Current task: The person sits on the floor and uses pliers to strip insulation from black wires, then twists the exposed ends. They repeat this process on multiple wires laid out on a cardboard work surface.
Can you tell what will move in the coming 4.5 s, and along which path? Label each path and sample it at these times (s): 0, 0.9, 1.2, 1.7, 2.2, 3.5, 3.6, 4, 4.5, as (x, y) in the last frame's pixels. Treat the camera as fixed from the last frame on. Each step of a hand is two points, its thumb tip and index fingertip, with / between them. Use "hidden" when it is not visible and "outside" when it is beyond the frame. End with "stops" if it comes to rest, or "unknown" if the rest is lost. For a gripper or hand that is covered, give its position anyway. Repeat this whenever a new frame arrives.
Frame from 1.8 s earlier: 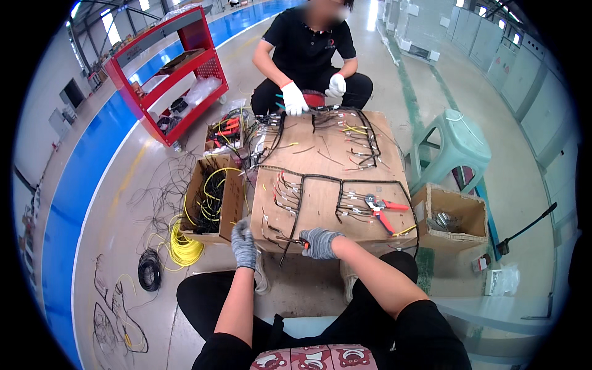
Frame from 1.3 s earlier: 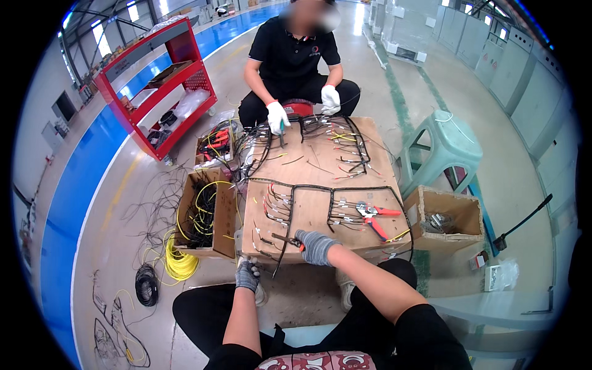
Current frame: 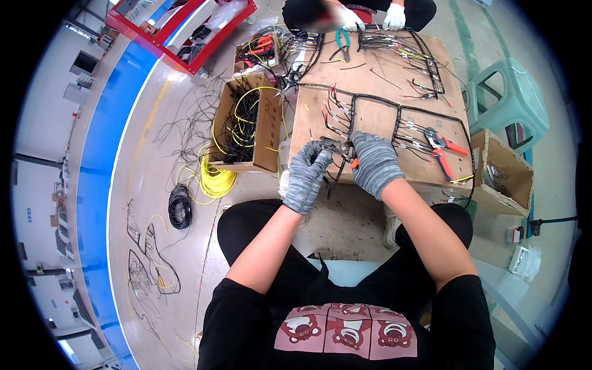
small orange-handled wire stripper: (342, 151) (338, 151) (337, 152) (376, 141) (343, 162) (426, 235) (438, 225) hidden hidden
red-and-blue-handled wire stripper: (440, 147) (440, 147) (440, 147) (440, 147) (440, 147) (440, 147) (440, 147) (438, 145) (462, 198)
left hand: (327, 153)/(329, 149) (325, 152)/(328, 149) (322, 153)/(325, 148) (314, 153)/(316, 152) (331, 173)/(329, 170) (303, 170)/(304, 171) (303, 170)/(305, 172) (310, 169)/(310, 170) (305, 170)/(305, 171)
right hand: (360, 159)/(358, 142) (357, 162)/(358, 147) (356, 164)/(357, 149) (364, 147)/(367, 147) (339, 174)/(345, 151) (419, 238)/(425, 237) (433, 227)/(439, 223) (436, 155)/(443, 150) (460, 212)/(468, 205)

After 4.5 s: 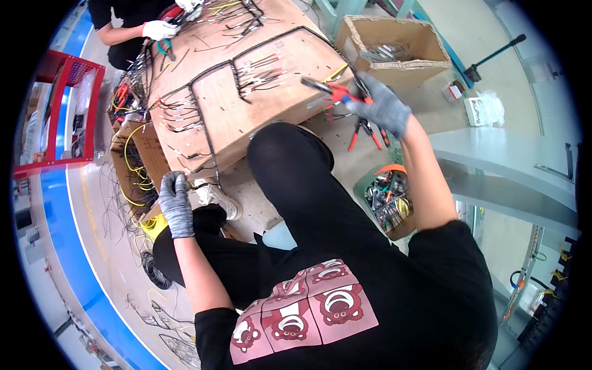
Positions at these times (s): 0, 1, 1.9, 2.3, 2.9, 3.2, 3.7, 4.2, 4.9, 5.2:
red-and-blue-handled wire stripper: (338, 92) (340, 162) hidden hidden hidden hidden hidden hidden hidden hidden
clear plastic bag of terminals: hidden hidden (204, 155) (204, 155) (204, 155) (204, 155) (196, 159) (195, 155) (190, 164) (190, 167)
left hand: (181, 176)/(183, 177) (187, 180)/(185, 181) (167, 185)/(164, 180) (216, 265)/(216, 264) (190, 198)/(190, 196) (199, 157)/(199, 155) (197, 158)/(199, 156) (198, 156)/(199, 155) (194, 168)/(193, 166) (189, 170)/(190, 169)
right hand: (346, 107)/(352, 94) (338, 161)/(348, 155) (203, 145)/(195, 139) (200, 139)/(197, 135) (195, 156)/(195, 155) (195, 161)/(202, 161) (203, 154)/(210, 155) (202, 155)/(209, 156) (197, 155)/(205, 155) (195, 156)/(203, 156)

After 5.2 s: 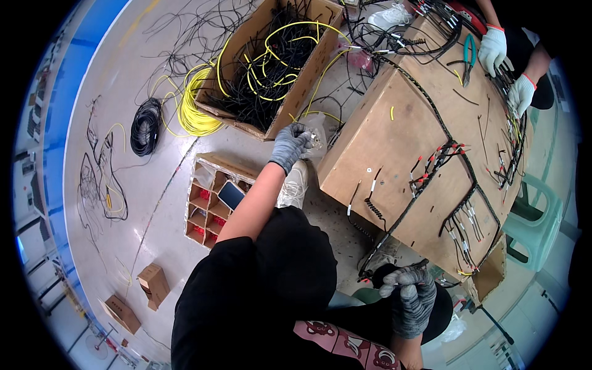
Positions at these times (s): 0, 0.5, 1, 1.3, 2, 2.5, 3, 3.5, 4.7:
silver ring terminal: (313, 137) (309, 137) (308, 138) (309, 137) (311, 133) (316, 150) (364, 281) (404, 246) hidden
left hand: (309, 133)/(309, 131) (305, 132)/(305, 130) (303, 132)/(303, 130) (302, 134)/(302, 131) (304, 134)/(303, 129) (295, 149)/(308, 136) (288, 256)/(409, 244) (391, 229)/(405, 194) (470, 234)/(471, 210)
right hand: (409, 287)/(404, 279) (410, 288)/(405, 279) (411, 289)/(405, 280) (413, 289)/(406, 280) (414, 290)/(407, 281) (405, 296)/(397, 284) (429, 255)/(421, 243) (414, 255)/(413, 245) (479, 221)/(479, 202)

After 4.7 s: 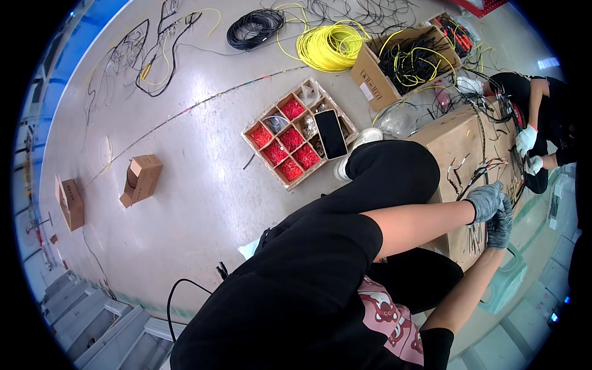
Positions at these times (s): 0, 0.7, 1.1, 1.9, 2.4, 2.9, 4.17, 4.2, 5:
black wiring harness: (488, 174) (488, 174) (487, 179) (497, 198) (497, 197) (496, 198) (495, 197) (495, 197) (488, 207)
silver ring terminal: hidden hidden hidden (490, 199) (488, 196) (489, 196) (488, 194) (488, 194) (484, 169)
left hand: (499, 199)/(497, 191) (492, 185)/(492, 186) (481, 174)/(485, 173) (484, 195)/(478, 193) (485, 195)/(480, 193) (484, 193)/(479, 191) (484, 192)/(479, 188) (484, 193)/(480, 188) (484, 179)/(482, 177)
right hand: (498, 202)/(498, 194) (506, 212)/(505, 203) (502, 210)/(502, 203) (500, 204)/(497, 201) unknown

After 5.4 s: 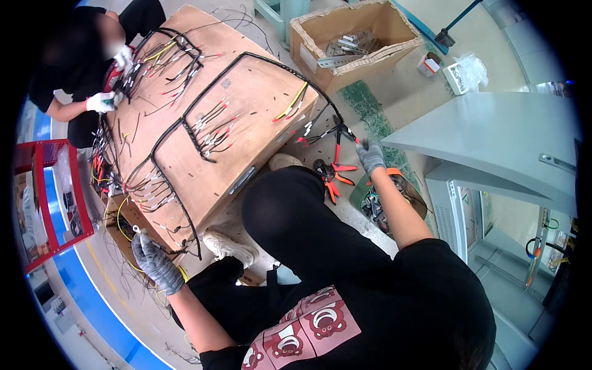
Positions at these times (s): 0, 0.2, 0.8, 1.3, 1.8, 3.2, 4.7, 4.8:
black crimping pliers with red grips: (341, 134) (341, 134) (348, 137) (349, 77) (154, 213) (153, 224) (158, 223) (159, 220)
black wiring harness: (173, 137) (172, 137) (166, 140) (150, 162) (139, 178) (141, 165) stops
silver ring terminal: (137, 229) (136, 229) (143, 224) (150, 218) (145, 229) (147, 230) hidden hidden
left hand: (142, 235)/(143, 230) (143, 237)/(144, 233) (148, 226)/(152, 226) (152, 224)/(152, 218) (148, 234)/(149, 230) stops
right hand: (356, 143)/(360, 138) (341, 158)/(361, 145) (354, 155)/(361, 152) (338, 101)/(345, 58) (202, 199)/(167, 174) (196, 198)/(165, 189) (197, 203)/(173, 192) (197, 198)/(174, 189)

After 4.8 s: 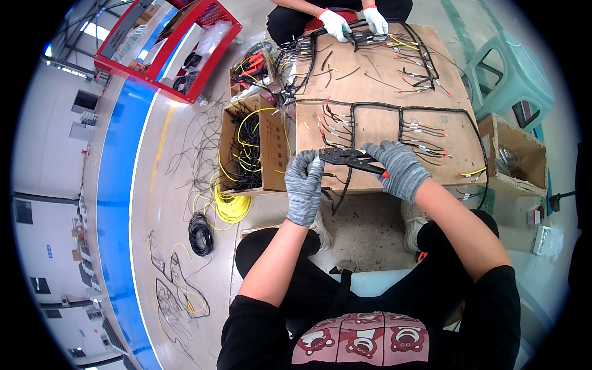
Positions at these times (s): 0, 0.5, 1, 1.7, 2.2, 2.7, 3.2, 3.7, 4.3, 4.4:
left hand: (320, 159)/(321, 156) (322, 161)/(323, 158) (326, 160)/(328, 161) (332, 161)/(332, 162) (329, 157)/(328, 157) stops
right hand: (382, 173)/(371, 149) (384, 177)/(376, 157) (390, 167)/(371, 135) (391, 169)/(379, 145) (387, 172)/(374, 134) (391, 168)/(375, 136) (386, 163)/(379, 144) (378, 171)/(373, 151) (380, 163)/(371, 144) (382, 165)/(375, 148)

